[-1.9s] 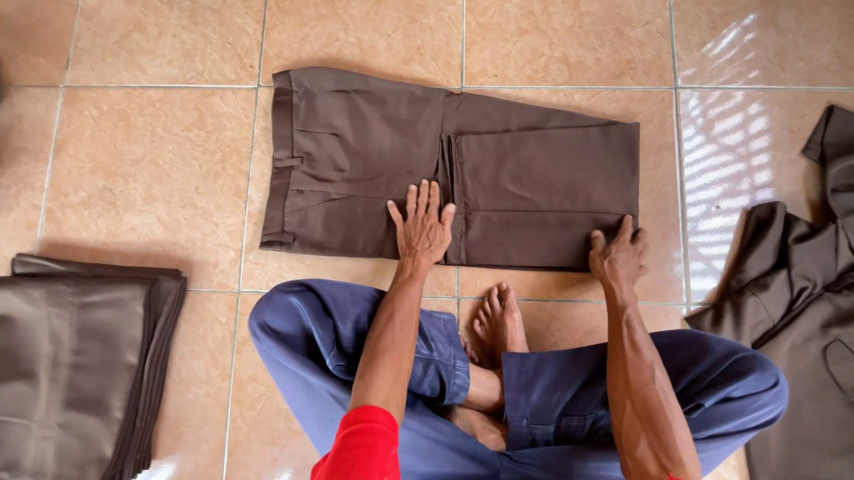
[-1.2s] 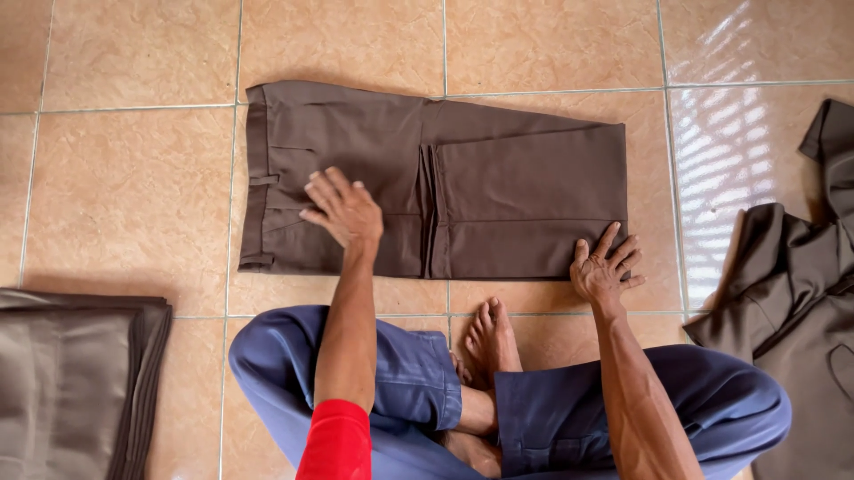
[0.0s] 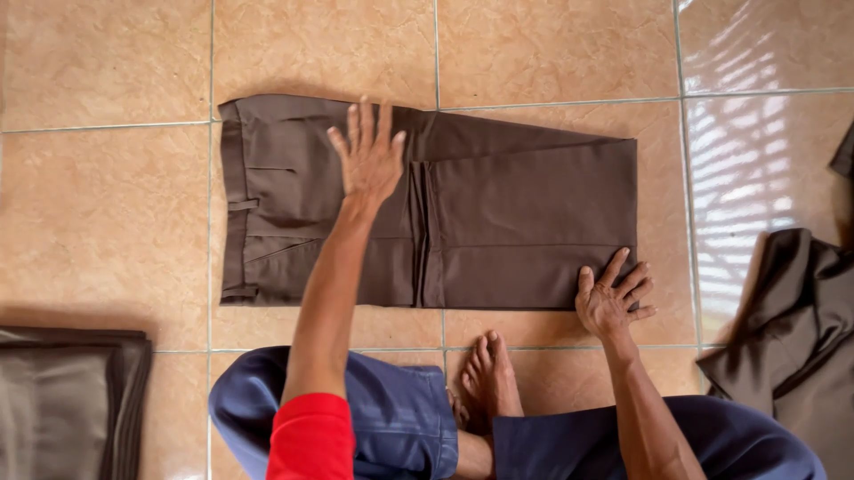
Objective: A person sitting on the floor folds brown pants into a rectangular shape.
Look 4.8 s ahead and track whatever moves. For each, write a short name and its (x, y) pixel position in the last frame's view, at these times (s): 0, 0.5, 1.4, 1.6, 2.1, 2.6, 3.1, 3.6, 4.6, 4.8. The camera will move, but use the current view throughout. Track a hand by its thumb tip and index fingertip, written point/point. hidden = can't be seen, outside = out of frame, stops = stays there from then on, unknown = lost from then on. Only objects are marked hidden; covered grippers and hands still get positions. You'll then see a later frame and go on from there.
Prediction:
brown pants: (424, 211) (424, 211) (424, 211) (424, 211) (427, 222) (401, 219) (357, 194) (352, 205) (441, 223) (444, 223)
left hand: (399, 134)/(383, 102) (272, 189)/(238, 175) (465, 294)/(455, 254) (456, 291)/(439, 254) (448, 317)/(436, 275) (463, 284)/(452, 275) (455, 251)/(450, 262) (465, 256)/(463, 262) (419, 281)/(410, 288) (414, 282)/(403, 289)
right hand: (588, 270)/(625, 252) (589, 275)/(626, 257) (598, 271)/(635, 253) (608, 266)/(652, 253) (630, 244)/(635, 244) (544, 188)/(542, 161) (303, 285)/(298, 254) (467, 244)/(476, 241) (527, 307)/(528, 309) (522, 310)/(528, 308)

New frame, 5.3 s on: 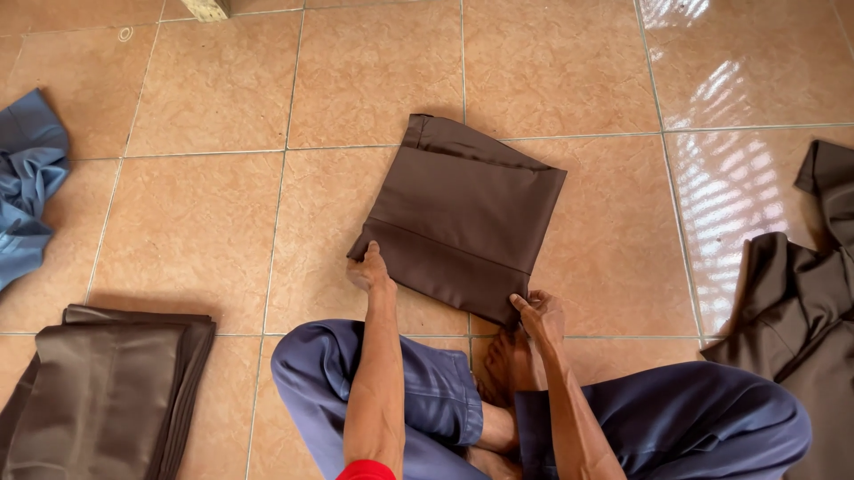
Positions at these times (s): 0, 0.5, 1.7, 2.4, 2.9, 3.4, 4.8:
brown pants: (460, 216) (467, 214) (468, 193) (468, 193) (468, 193) (485, 204) (130, 402)
left hand: (374, 237)/(361, 245) (373, 241)/(361, 241) (480, 234)/(459, 210) (476, 226)/(454, 205) (474, 223)/(452, 201) (402, 240)/(389, 232) outside
right hand: (516, 298)/(523, 300) (518, 297)/(523, 299) (499, 243)/(512, 219) (545, 168)/(573, 157) (524, 234)/(563, 224) (520, 268)/(532, 262) (317, 266)/(318, 261)

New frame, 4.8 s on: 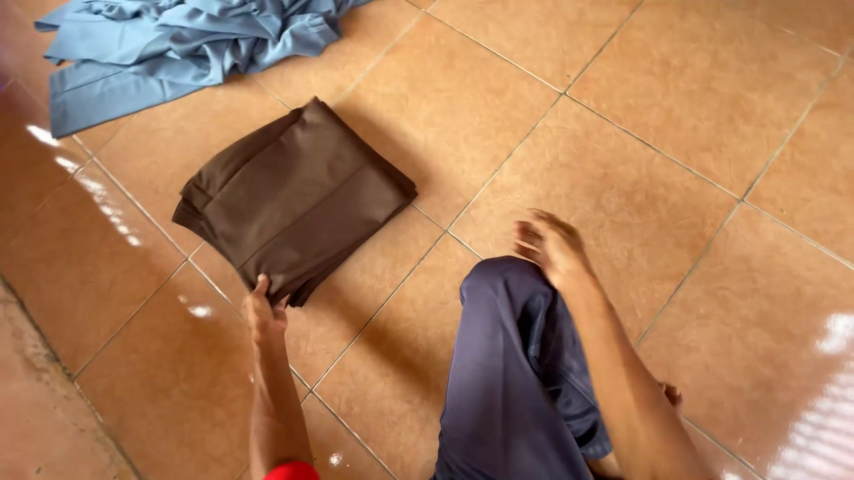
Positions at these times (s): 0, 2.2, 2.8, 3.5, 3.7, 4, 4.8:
brown pants: (294, 197) hidden hidden (432, 222) stops
brown pants: hidden outside outside (717, 342) (769, 328) outside (759, 341)
left hand: (260, 273)/(259, 277) (528, 350)/(533, 333) (650, 354)/(662, 284) (597, 218)/(590, 214) (609, 224)/(592, 219) (643, 287)/(632, 273) (675, 301)/(644, 286)
right hand: (529, 217)/(528, 213) outside outside outside/(758, 475) outside outside (674, 410)/(689, 404)

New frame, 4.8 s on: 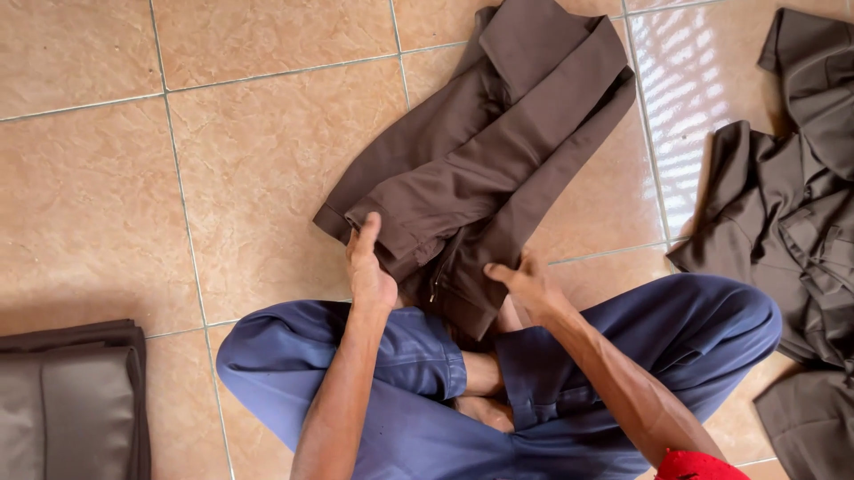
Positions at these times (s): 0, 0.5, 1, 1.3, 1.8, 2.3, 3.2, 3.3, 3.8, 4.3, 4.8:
brown pants: (480, 160) (486, 145) (489, 148) (486, 149) (472, 157) (416, 160) (417, 244) (416, 273) (419, 299) (498, 147) (462, 282)
left hand: (386, 208)/(370, 204) (462, 265)/(465, 233) (453, 252)/(462, 229) (459, 263)/(473, 236) (366, 266)/(405, 238) (262, 248)/(282, 246) (243, 447)/(210, 382) (234, 475)/(168, 415) (250, 456)/(147, 456) unknown
right hand: (484, 266)/(495, 242) (514, 234)/(520, 204) (471, 264)/(471, 249) (476, 260)/(483, 250) (480, 246)/(480, 231) (493, 214)/(485, 208) (543, 302)/(540, 290) (558, 309)/(555, 307) (490, 374)/(495, 364) (813, 157)/(832, 130) (706, 233)/(717, 207)

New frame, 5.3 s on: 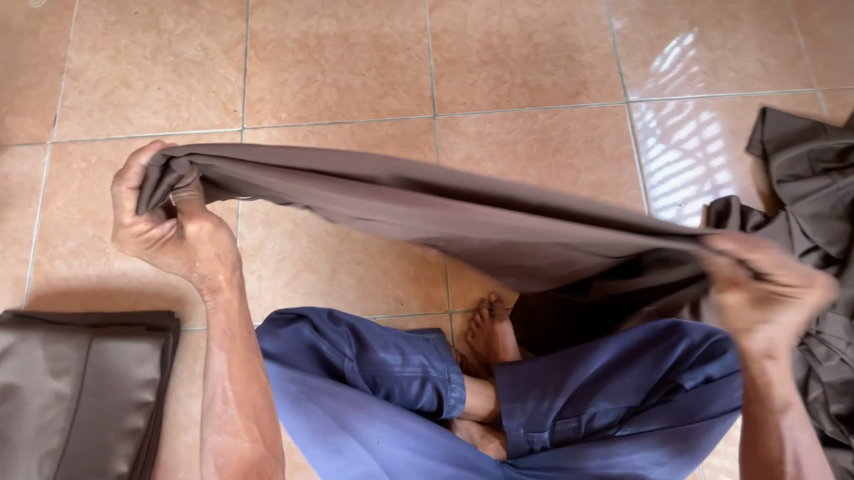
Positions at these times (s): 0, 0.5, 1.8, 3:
brown pants: (487, 227) (497, 172) (452, 179) (408, 168)
left hand: (189, 176)/(166, 146) (251, 104)/(242, 66) (505, 260)/(501, 218) (283, 192)/(273, 177)
right hand: (708, 255)/(718, 240) (730, 117)/(734, 108) (529, 242)/(515, 236) (580, 196)/(583, 205)

